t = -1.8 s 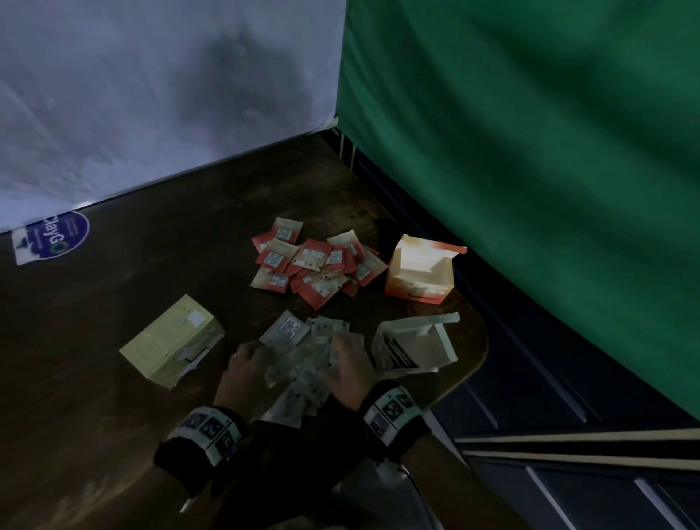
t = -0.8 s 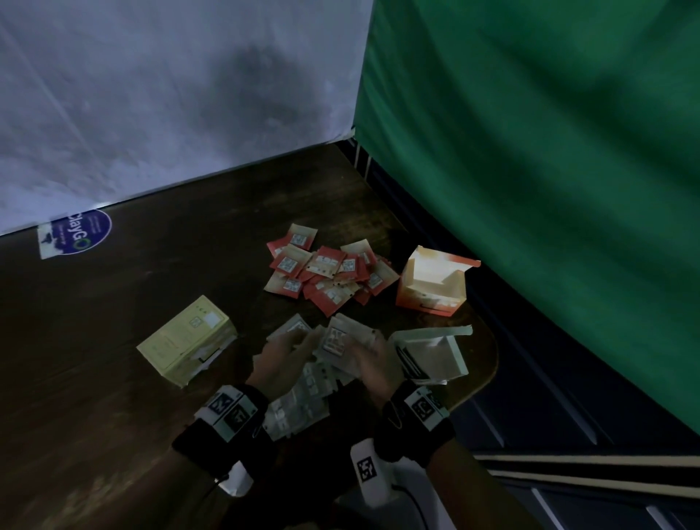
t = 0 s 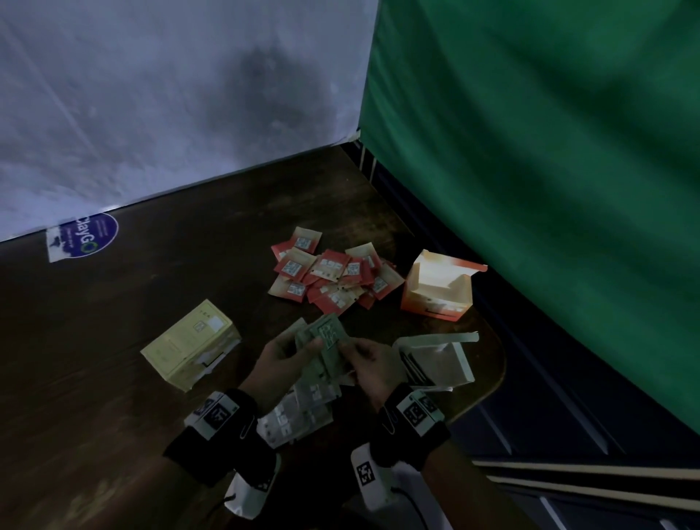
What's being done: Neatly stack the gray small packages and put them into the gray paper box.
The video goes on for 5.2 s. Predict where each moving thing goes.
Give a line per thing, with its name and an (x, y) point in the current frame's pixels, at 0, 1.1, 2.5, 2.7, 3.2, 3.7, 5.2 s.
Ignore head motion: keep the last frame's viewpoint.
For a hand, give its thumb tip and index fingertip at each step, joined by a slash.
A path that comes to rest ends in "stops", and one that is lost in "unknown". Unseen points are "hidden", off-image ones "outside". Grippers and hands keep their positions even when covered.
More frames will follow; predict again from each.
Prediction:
large bunch of gray packets: (317, 361) (299, 384) (286, 388) (285, 382) (291, 377) (318, 374) (283, 348)
left hand: (320, 341)/(326, 334) (278, 359)/(275, 365) (269, 323)/(271, 322) (254, 342)/(257, 326) (271, 346)/(272, 336) (280, 357)/(281, 350) (276, 321)/(273, 320)
right hand: (341, 337)/(333, 343) (324, 388)/(335, 361) (292, 353)/(288, 340) (280, 402)/(328, 339) (295, 393)/(325, 358) (333, 376)/(344, 372) (331, 358)/(332, 342)

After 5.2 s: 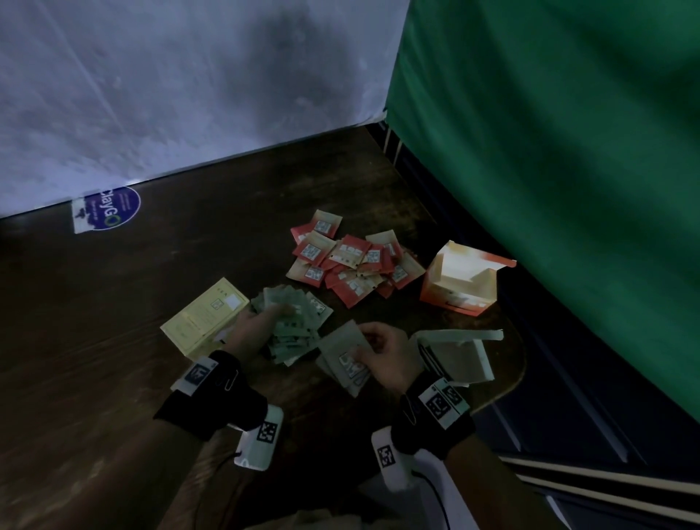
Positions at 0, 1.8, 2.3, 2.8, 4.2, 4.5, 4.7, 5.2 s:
large bunch of gray packets: (301, 333) (326, 352) (425, 329) (556, 356) (459, 373) (466, 371) (467, 374) (452, 373)
left hand: (294, 306)/(291, 304) (338, 306)/(349, 317) (401, 287)/(420, 301) (442, 392)/(467, 355) (422, 393)/(431, 347) (423, 397)/(453, 368) (435, 392)/(448, 367) (426, 400)/(418, 334)
right hand: (348, 347)/(349, 330) (300, 368)/(326, 301) (384, 324)/(412, 291) (522, 345)/(554, 334) (460, 366)/(455, 363) (459, 370)/(459, 380) (465, 360)/(466, 371) (448, 358)/(464, 374)

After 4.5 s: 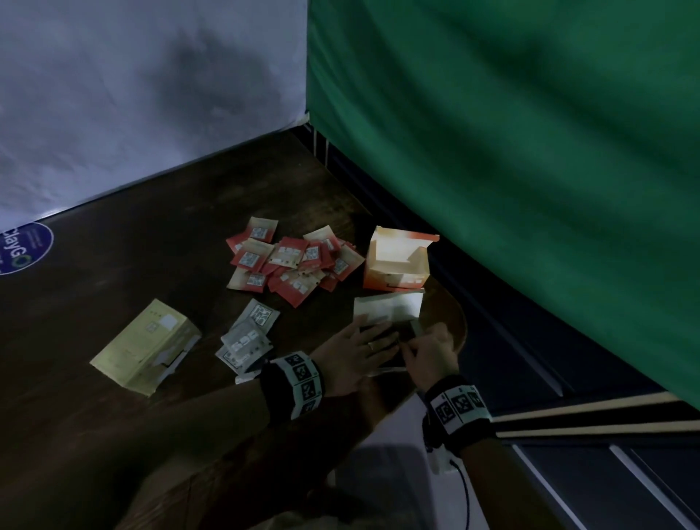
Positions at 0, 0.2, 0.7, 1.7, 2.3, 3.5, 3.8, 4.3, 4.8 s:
gray paper box: (390, 330) (392, 330) (388, 338) (377, 357) stops
large bunch of gray packets: (398, 340) (397, 342) (387, 345) (381, 358) stops
small bunch of gray packets: (247, 337) (247, 337) (247, 337) (255, 325) (240, 332) (245, 329) (248, 322) (250, 336) (375, 320)
left hand: (374, 376)/(398, 343) (382, 368)/(392, 343) (377, 378)/(362, 318) (266, 357)/(264, 314) (234, 334)/(227, 323) (237, 324)/(233, 304) (215, 298)/(223, 300) (255, 318)/(263, 316) (339, 293)/(353, 294)
right hand: (403, 344)/(406, 353) (406, 333)/(411, 343) (392, 335)/(411, 348) (308, 397)/(309, 369) (271, 345)/(267, 319) (269, 320)/(264, 315) (276, 311)/(283, 284) (271, 322)/(276, 285) (379, 320)/(378, 300)

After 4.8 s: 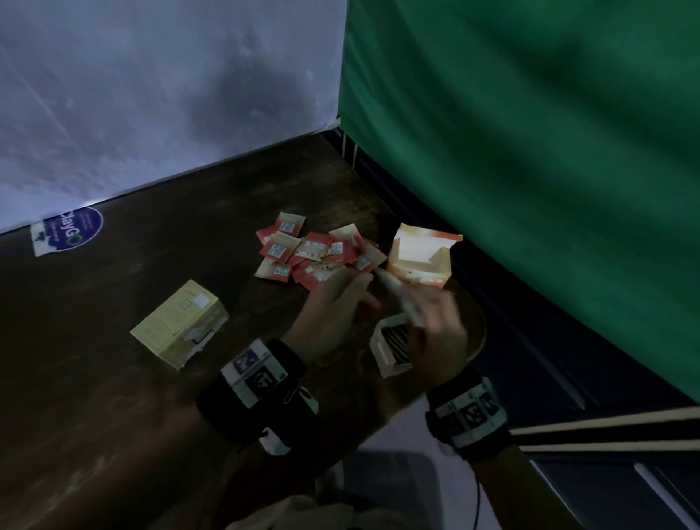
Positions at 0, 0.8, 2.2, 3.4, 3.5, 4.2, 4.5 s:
gray paper box: (394, 344) (408, 327) (389, 345) (370, 344) (372, 344) (372, 340) (372, 338)
large bunch of gray packets: (398, 344) hidden (386, 354) hidden hidden hidden hidden
small bunch of gray packets: (399, 295) (433, 326) hidden hidden hidden hidden hidden
left hand: (363, 277)/(377, 280) (395, 356)/(404, 354) (375, 365)/(388, 324) (338, 313)/(354, 307) (351, 332)/(361, 320) (347, 346)/(365, 322) (347, 347)/(365, 321)
right hand: (401, 303)/(401, 286) (433, 331)/(447, 320) (410, 351)/(408, 324) (396, 355)/(392, 332) (387, 364)/(390, 331) (402, 348)/(396, 337) (399, 350)/(396, 339)

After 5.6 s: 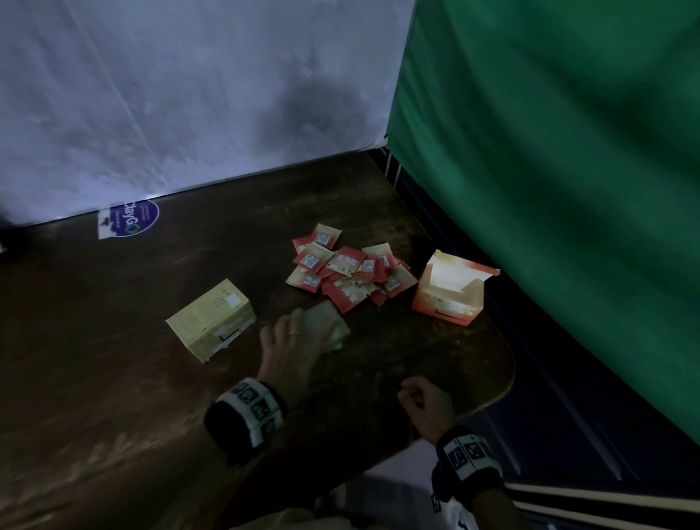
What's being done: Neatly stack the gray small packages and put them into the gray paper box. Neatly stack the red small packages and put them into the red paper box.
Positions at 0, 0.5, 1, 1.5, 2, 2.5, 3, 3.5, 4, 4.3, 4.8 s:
gray paper box: (320, 328) (225, 324) stops
red paper box: (452, 288) (450, 284) (430, 304) (420, 316) (416, 314) (414, 321) stops
bunch of red packets: (347, 279) (347, 279) (353, 275) (354, 270) (331, 277) (334, 325) (333, 347) (331, 351) (334, 342) (334, 347) (322, 356)
red packet: hidden hidden hidden hidden hidden hidden hidden (432, 413) (427, 417) (424, 419) (418, 424)
left hand: (330, 374)/(339, 320) (277, 339)/(274, 301) (367, 309)/(366, 252) (363, 280)/(366, 252) (333, 278)/(331, 260) (337, 320)/(339, 306) (325, 331)/(323, 326) (324, 334)/(320, 332) (317, 308)/(318, 307) (324, 317)/(340, 326) (337, 353)/(340, 320)
right hand: (402, 391)/(401, 384) (435, 307)/(434, 291) (412, 321)/(409, 315) (403, 332)/(401, 330) (391, 312)/(391, 303) (348, 320)/(362, 315) (357, 357)/(358, 356) (358, 365)/(361, 363) (360, 348)/(362, 344) (353, 340)/(350, 343) (408, 419)/(431, 391)

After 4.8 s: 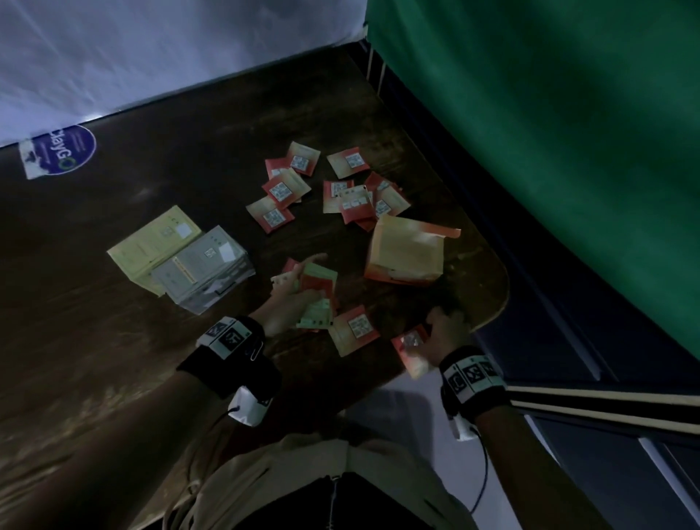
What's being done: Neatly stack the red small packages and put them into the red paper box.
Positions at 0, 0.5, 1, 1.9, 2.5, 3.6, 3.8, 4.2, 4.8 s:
bunch of red packets: (310, 295) (306, 294) (300, 296) (289, 298) (289, 311) (291, 300) (296, 299) (277, 302) (269, 313)
red packet: (413, 351) (384, 332) (365, 335) hidden hidden hidden hidden hidden hidden
red packet: hidden hidden hidden (347, 261) (347, 261) (345, 275) (315, 282) hidden hidden
left hand: (326, 290)/(326, 255) (313, 280)/(319, 282) (300, 280)/(302, 275) (296, 301)/(301, 295) (282, 312)/(293, 318) (291, 285)/(296, 290) (298, 262)/(316, 291) (263, 294)/(268, 281) (276, 313)/(271, 308)
right hand: (403, 347)/(425, 318) (367, 331)/(377, 308) (358, 336)/(359, 316) (303, 296)/(297, 296) (299, 297)/(299, 281) (348, 292)/(341, 271) (315, 287)/(315, 273) (304, 279)/(298, 261) (299, 327)/(299, 285)

